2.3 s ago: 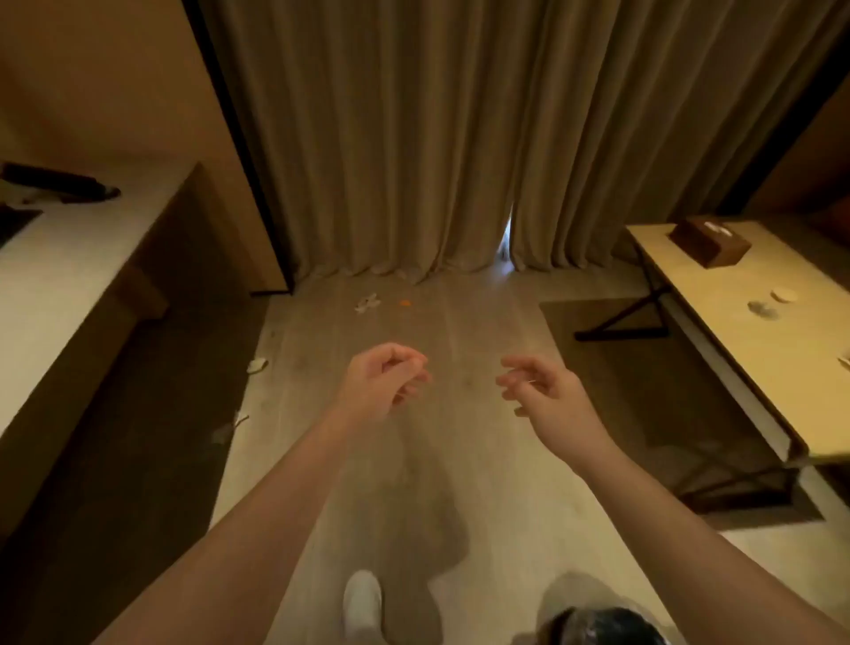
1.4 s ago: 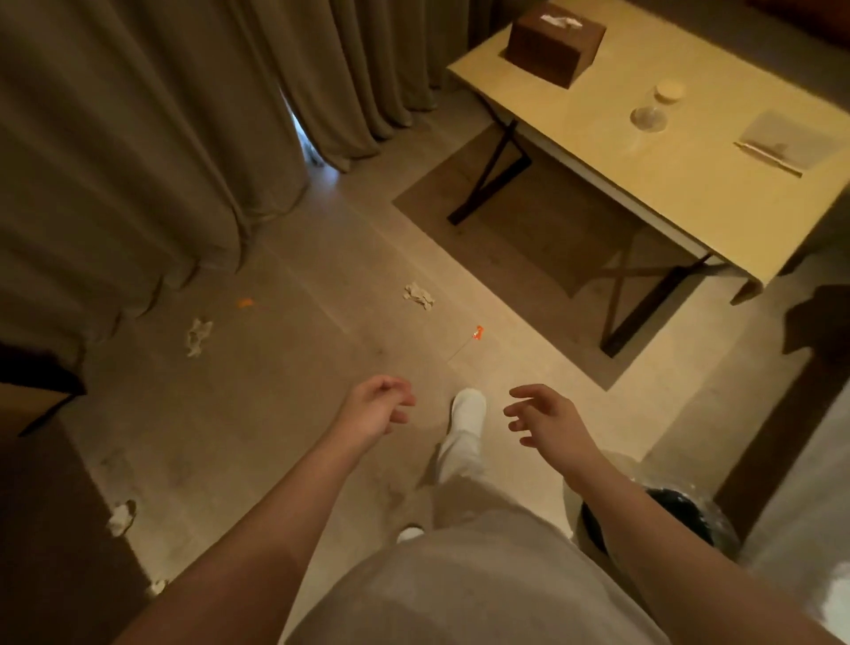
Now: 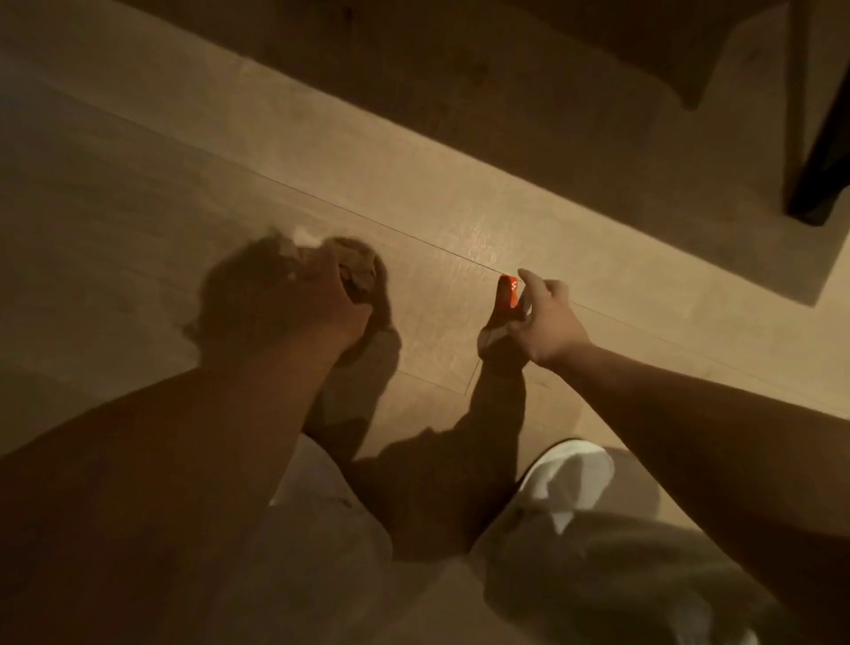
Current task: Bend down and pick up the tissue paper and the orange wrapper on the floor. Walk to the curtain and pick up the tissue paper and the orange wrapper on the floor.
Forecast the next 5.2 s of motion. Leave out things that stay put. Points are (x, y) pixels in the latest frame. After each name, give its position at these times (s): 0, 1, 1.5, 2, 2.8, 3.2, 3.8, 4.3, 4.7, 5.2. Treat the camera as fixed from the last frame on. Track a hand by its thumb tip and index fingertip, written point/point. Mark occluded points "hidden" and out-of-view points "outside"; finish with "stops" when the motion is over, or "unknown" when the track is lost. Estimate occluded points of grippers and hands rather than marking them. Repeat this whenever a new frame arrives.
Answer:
crumpled tissue: (332, 258) (320, 362) hidden hidden hidden hidden hidden hidden hidden hidden
red-orange wrapper with thin white strip: (510, 291) (494, 357) hidden hidden hidden hidden hidden hidden hidden hidden
left hand: (366, 295)/(331, 244) (331, 359)/(313, 345) unknown
right hand: (511, 323)/(522, 270) (516, 347)/(496, 343) unknown

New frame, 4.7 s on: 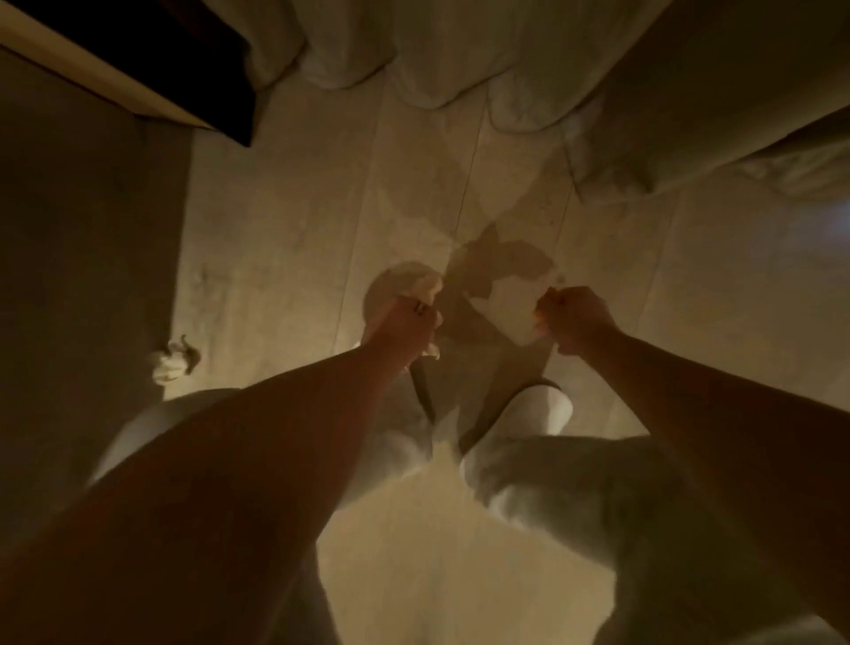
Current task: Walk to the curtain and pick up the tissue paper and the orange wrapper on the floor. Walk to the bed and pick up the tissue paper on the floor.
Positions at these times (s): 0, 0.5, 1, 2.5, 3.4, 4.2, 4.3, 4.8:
crumpled tissue: (428, 295) (358, 575) outside (165, 499) hidden hidden hidden hidden
crumpled tissue: (173, 360) (173, 360) (173, 360) (175, 363) (182, 424) outside outside outside
crumpled tissue: (133, 489) (133, 489) (133, 489) (113, 495) (50, 584) outside hidden hidden
left hand: (436, 308)/(436, 323) (327, 637)/(348, 568) outside (142, 493)/(158, 500) (87, 571)/(90, 569) outside unknown
right hand: (542, 296)/(536, 314) (758, 571)/(662, 540) outside (157, 402)/(165, 372) (136, 459)/(166, 442) unknown

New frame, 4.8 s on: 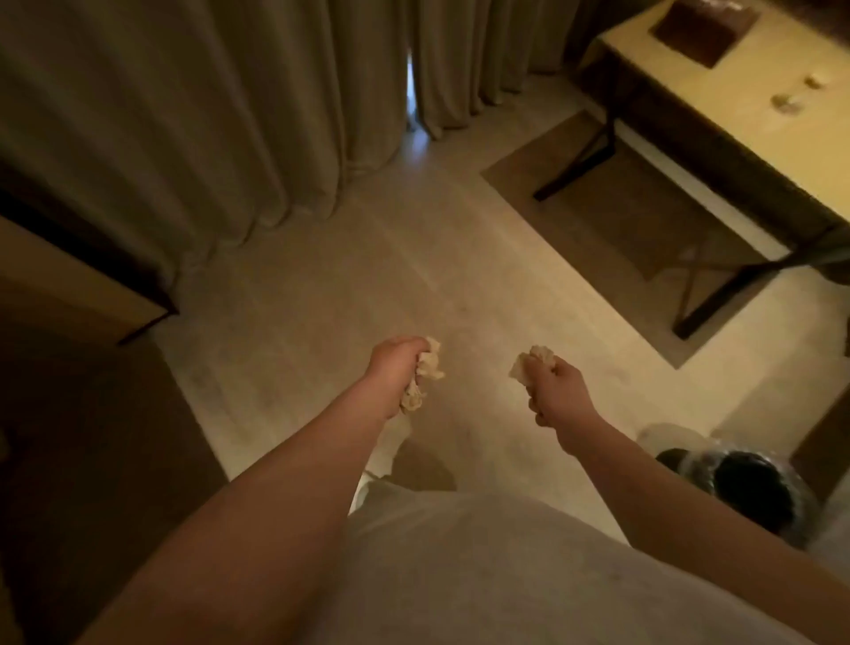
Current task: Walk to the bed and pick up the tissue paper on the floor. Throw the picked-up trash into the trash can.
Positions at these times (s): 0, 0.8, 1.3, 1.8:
crumpled tissue: (530, 364) outside outside (817, 515)
crumpled tissue: (425, 366) outside outside (796, 492)
left hand: (430, 348)/(432, 354) outside outside (767, 481)/(762, 490)
right hand: (527, 359)/(521, 371) outside outside (798, 508)/(780, 507)

